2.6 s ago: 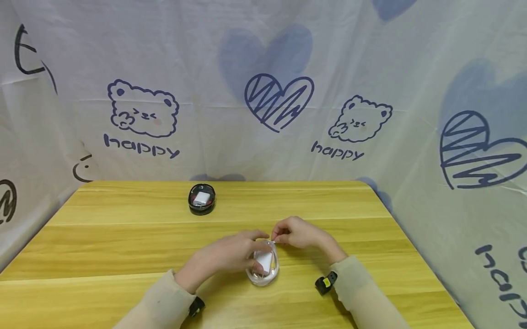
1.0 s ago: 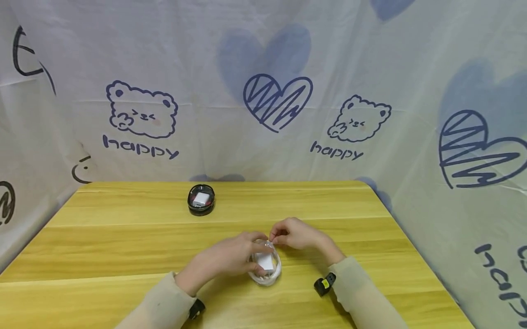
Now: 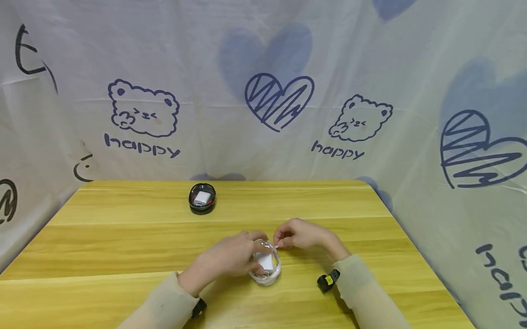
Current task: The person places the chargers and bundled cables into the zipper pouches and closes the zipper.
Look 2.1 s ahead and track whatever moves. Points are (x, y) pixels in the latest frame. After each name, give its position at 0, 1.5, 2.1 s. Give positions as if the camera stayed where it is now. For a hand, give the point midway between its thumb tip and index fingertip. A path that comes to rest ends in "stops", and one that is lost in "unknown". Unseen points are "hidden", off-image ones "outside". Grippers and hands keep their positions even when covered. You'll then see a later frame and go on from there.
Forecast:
white zipper pouch with charger and cable: (265, 262) (264, 262) (255, 247)
left hand: (267, 256) (254, 253) (247, 243)
right hand: (275, 242) (267, 254) (258, 239)

